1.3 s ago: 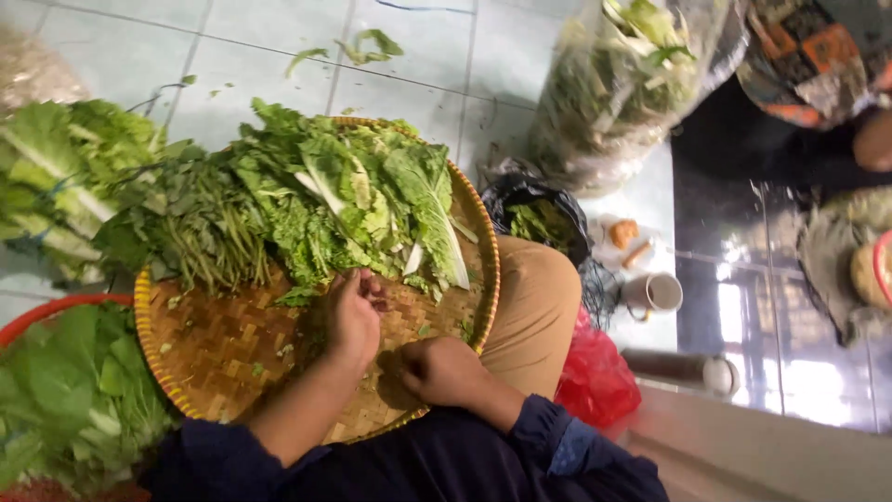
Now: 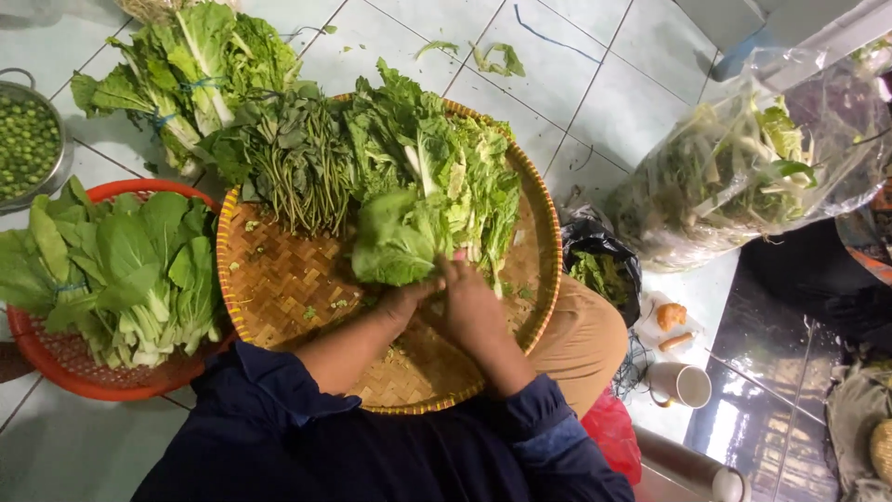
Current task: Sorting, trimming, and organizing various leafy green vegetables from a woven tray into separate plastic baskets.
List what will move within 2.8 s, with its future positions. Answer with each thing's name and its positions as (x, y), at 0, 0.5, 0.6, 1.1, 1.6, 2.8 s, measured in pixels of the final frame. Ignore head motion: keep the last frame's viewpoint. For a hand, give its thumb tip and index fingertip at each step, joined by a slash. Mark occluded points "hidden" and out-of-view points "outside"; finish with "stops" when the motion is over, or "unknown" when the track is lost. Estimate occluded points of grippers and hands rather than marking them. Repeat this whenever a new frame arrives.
green cabbage leaf with broad white stem: (492, 212) (492, 212) (492, 212) (491, 219) (496, 221) (523, 239)
left hand: (439, 274)/(447, 273) (440, 274)/(447, 289) (448, 272)/(442, 266) (426, 260)/(432, 255) (430, 270)/(438, 272) (418, 257)/(432, 253)
right hand: (431, 308)/(448, 260) (422, 314)/(447, 298) (425, 306)/(444, 297) (468, 263)/(480, 262) (495, 258)/(511, 259) (562, 294)/(558, 247)

